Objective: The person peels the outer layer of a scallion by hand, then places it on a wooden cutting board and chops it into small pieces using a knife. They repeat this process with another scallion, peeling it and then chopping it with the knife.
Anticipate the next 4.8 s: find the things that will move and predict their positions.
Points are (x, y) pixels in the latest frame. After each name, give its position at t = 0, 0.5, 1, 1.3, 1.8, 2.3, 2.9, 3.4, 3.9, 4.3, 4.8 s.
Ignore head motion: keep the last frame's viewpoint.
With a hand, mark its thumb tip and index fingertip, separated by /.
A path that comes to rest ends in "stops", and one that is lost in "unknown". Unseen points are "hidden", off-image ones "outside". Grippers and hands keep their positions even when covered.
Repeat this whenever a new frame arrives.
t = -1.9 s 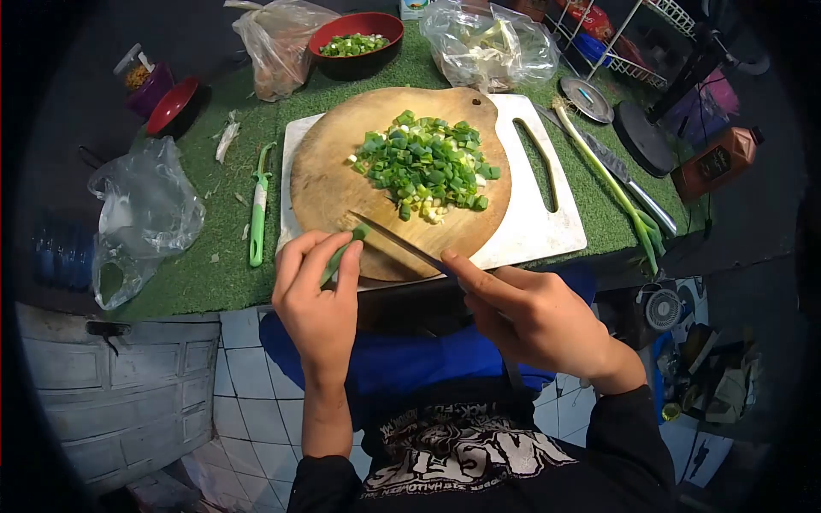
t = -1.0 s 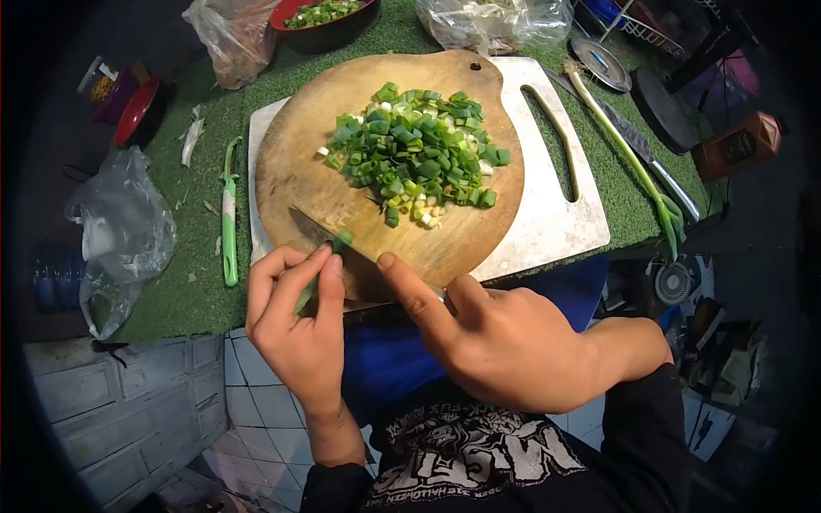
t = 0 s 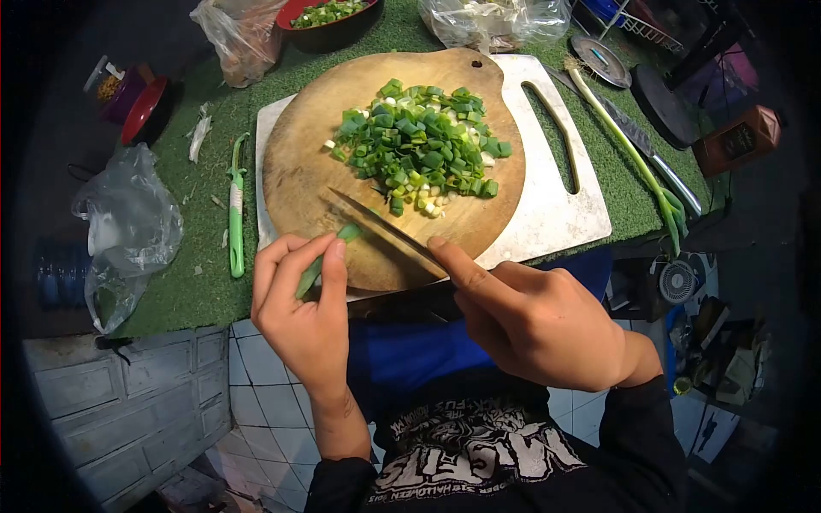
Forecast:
steel-handled kitchen knife: (404, 240) (376, 247) (397, 259) (392, 252) (353, 238) (359, 239) (380, 243) (348, 235) (384, 259) (348, 247) (372, 260)
green scallion leaf piece: (316, 268) (314, 272) (316, 274) (308, 272) (306, 274) (308, 273) (311, 266) (310, 269) (305, 270) (305, 269) (327, 238)
right hand: (469, 323)/(444, 242) (459, 334)/(417, 252) (477, 347)/(441, 266) (460, 343)/(435, 260) (429, 331)/(396, 244) (434, 336)/(410, 252) (446, 337)/(427, 247) (433, 320)/(384, 240) (466, 354)/(430, 261) (428, 327)/(381, 248) (450, 345)/(413, 273)

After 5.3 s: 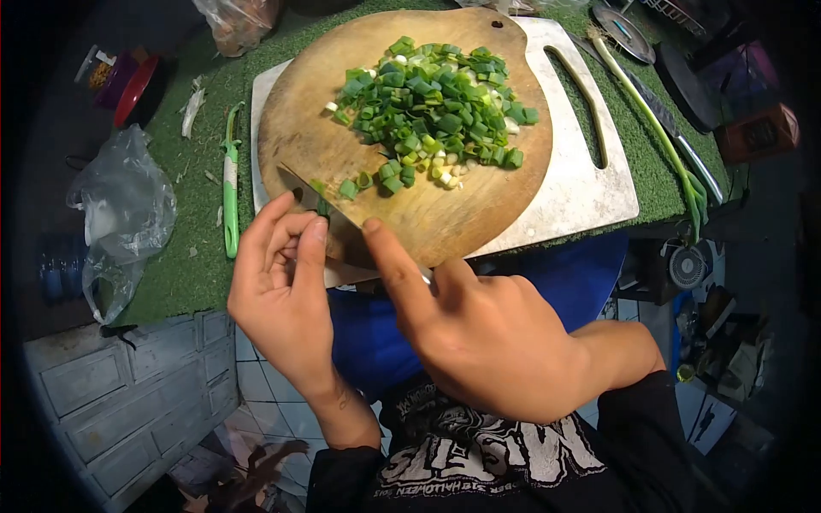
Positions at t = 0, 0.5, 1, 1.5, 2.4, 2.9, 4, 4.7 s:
steel-handled kitchen knife: (344, 222) (390, 233) (330, 222) (381, 226) (324, 219) (363, 238) (370, 214) (334, 222)
green scallion leaf piece: (321, 209) (327, 211) (320, 213) (327, 202) (309, 208) (314, 210) (288, 227) (308, 207)
left hand: (314, 226)/(282, 194) (311, 225)/(276, 197) (316, 225)/(269, 192) (315, 214)/(275, 182) (307, 224)/(249, 188) (307, 227)/(237, 193) (295, 217)/(260, 191) (300, 222)/(290, 209)
right hand: (431, 315)/(393, 223) (472, 330)/(439, 248) (418, 305)/(378, 219) (458, 325)/(432, 234) (409, 304)/(366, 223) (457, 331)/(412, 251) (425, 307)/(412, 215) (419, 310)/(378, 219)

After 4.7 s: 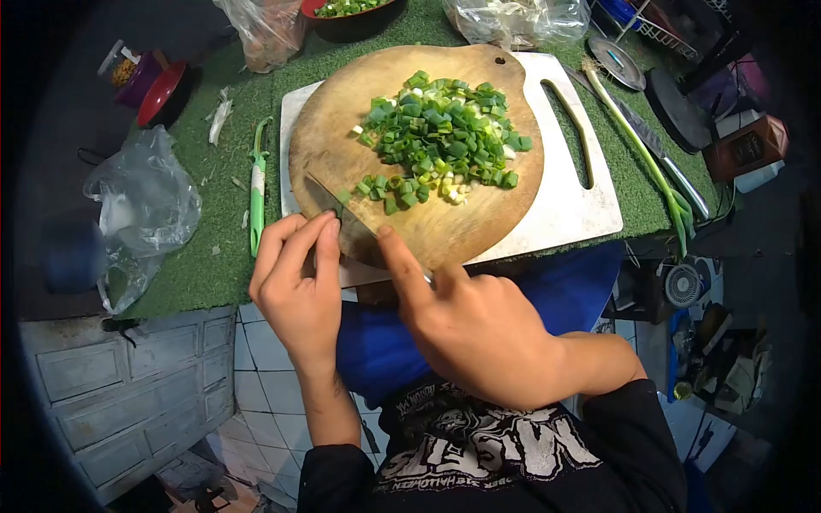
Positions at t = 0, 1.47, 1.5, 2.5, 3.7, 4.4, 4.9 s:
steel-handled kitchen knife: (361, 227) (374, 253) (370, 250) (635, 188) (705, 134) (653, 244) (595, 265)
green scallion leaf piece: (336, 214) (334, 237) (334, 238) outside hidden hidden hidden
whole scallion: (644, 154) (644, 154) (644, 154) (644, 154) (667, 135) (514, 278) (478, 327)
left hand: (328, 227)/(320, 214) (322, 249)/(299, 217) (324, 253)/(301, 221) outside (551, 81)/(560, 61) (563, 260)/(554, 235) (514, 316)/(526, 273)
right hand: (428, 305)/(398, 226) (436, 325)/(416, 251) (429, 323)/(410, 249) (641, 269)/(647, 212) (697, 180)/(695, 178) (642, 298)/(652, 274) (617, 308)/(636, 302)

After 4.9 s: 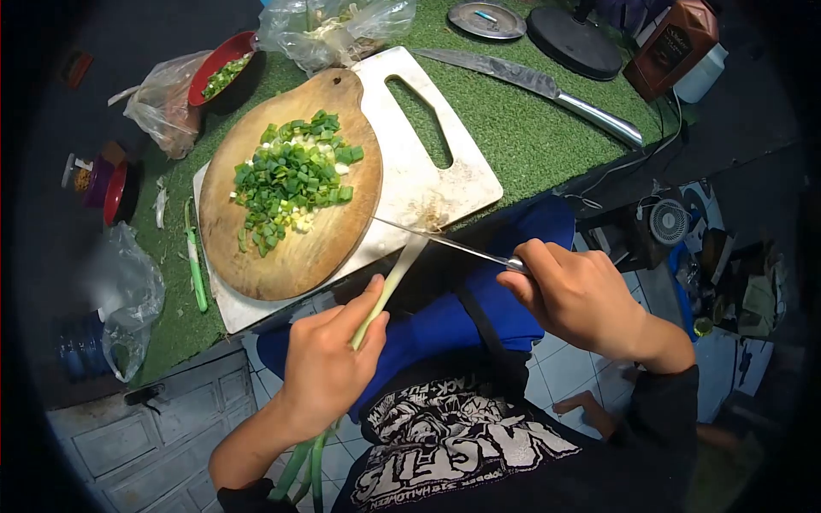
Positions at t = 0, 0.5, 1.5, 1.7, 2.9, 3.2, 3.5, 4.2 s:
steel-handled kitchen knife: (462, 246) (472, 236) (463, 241) (463, 242) (371, 59) outside (270, 274) (288, 248)
whole scallion: (359, 333) (347, 320) (349, 325) (352, 326) (314, 357) (290, 372) (198, 383) (212, 339)
left hand: (382, 318)/(378, 275) (372, 300)/(370, 269) (371, 300)/(370, 271) (371, 298)/(370, 268) (327, 345)/(316, 315) (304, 359)/(287, 330) (196, 371)/(183, 352) (214, 321)/(204, 304)
right hand: (502, 286)/(536, 272) (505, 274)/(537, 268) (491, 277)/(532, 277) (489, 280)/(532, 282) (398, 120)/(419, 111) outside (300, 294)/(353, 295) (318, 281)/(371, 274)

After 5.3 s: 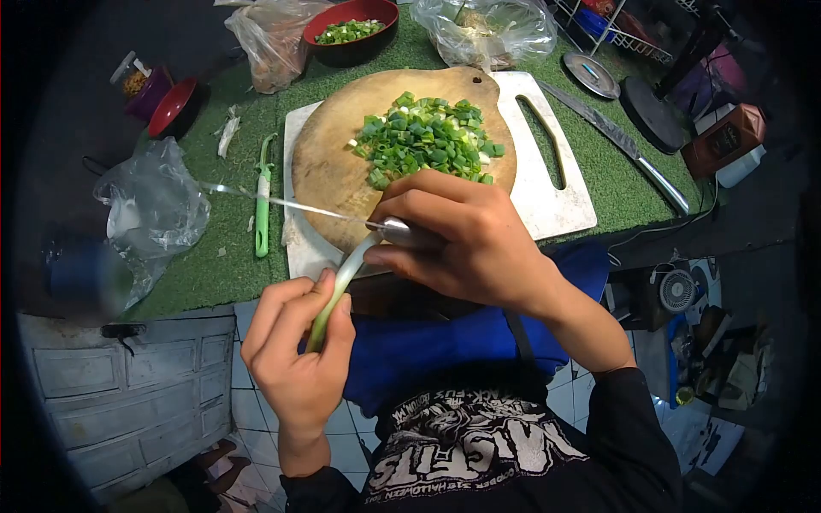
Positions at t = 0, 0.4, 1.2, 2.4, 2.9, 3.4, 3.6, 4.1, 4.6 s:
steel-handled kitchen knife: (336, 215) (330, 246) (355, 242) (330, 256) (323, 277) (316, 213) (329, 183) (353, 145) (380, 165)
whole scallion: (318, 331) (313, 328) (315, 305) (307, 319) (305, 315) (297, 337) (297, 338) (238, 318) (261, 309)
thin strip of scallion skin: hidden hidden hidden hidden hidden hidden (353, 235) (329, 228) (351, 255)
left hand: (338, 302)/(327, 278) (336, 304)/(330, 280) (337, 295)/(335, 272) (328, 290)/(320, 274) (323, 298)/(320, 277) (317, 293)/(323, 280) (314, 290)/(321, 277) (256, 266)/(269, 245) (302, 254)/(311, 245)
right hand: (384, 257)/(391, 219) (393, 266)/(402, 235) (402, 264)/(414, 235) (396, 252)/(403, 226) (389, 273)/(392, 229) (384, 245)/(381, 229) (385, 231)/(384, 214) (376, 220)/(375, 243) (393, 239)/(381, 254)

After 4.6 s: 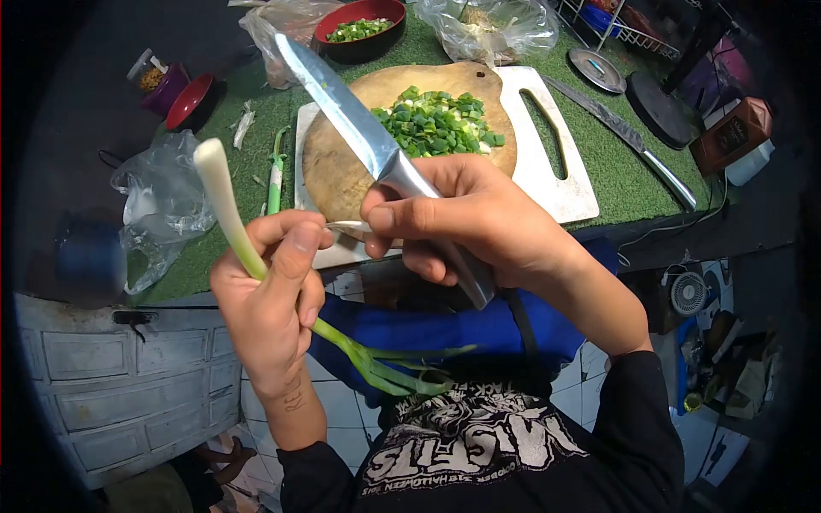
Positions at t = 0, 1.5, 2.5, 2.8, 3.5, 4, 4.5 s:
steel-handled kitchen knife: (372, 144) (434, 106) (493, 116) (417, 179) (451, 169) (436, 221) (422, 219)
whole scallion: (263, 276) (298, 283) (255, 337) (193, 354) (363, 254) (346, 244) (355, 256)
thin strip of scallion skin: (346, 227) (358, 183) (431, 180) (416, 232) (404, 223) (384, 201) (378, 203)
left hand: (302, 226)/(312, 220) (349, 223)/(348, 217) (287, 304)/(280, 302) (206, 332)/(201, 335) (385, 246)/(385, 221) (371, 229)/(364, 212) (376, 233)/(373, 214)
right hand: (381, 209)/(373, 225) (375, 202)/(392, 170) (453, 186)/(454, 188) (437, 243)/(434, 226) (477, 224)/(477, 193) (501, 301)/(470, 225) (497, 296)/(459, 224)

